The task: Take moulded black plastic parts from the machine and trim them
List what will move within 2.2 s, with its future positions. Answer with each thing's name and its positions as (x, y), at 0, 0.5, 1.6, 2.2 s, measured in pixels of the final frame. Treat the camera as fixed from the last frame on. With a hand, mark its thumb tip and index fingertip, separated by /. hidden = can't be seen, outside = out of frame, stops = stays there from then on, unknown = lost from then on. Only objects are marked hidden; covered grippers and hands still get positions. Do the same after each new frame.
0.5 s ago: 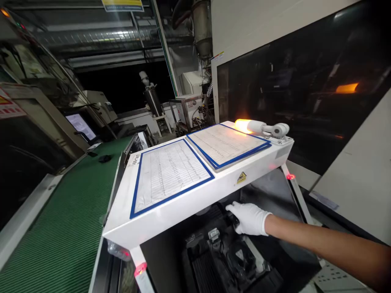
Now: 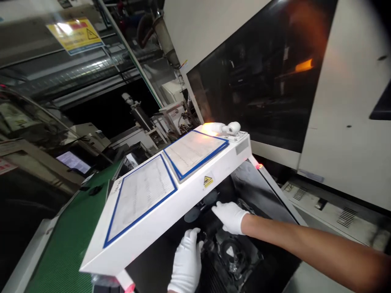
moulded black plastic part: (222, 251) (226, 251) (225, 256) (228, 279)
left hand: (196, 242)/(200, 230) (199, 238)/(202, 226) (210, 235)/(203, 223) (211, 240)/(195, 224)
right hand: (227, 227)/(217, 212) (226, 222)/(216, 210) (217, 228)/(215, 210) (226, 259)/(219, 245)

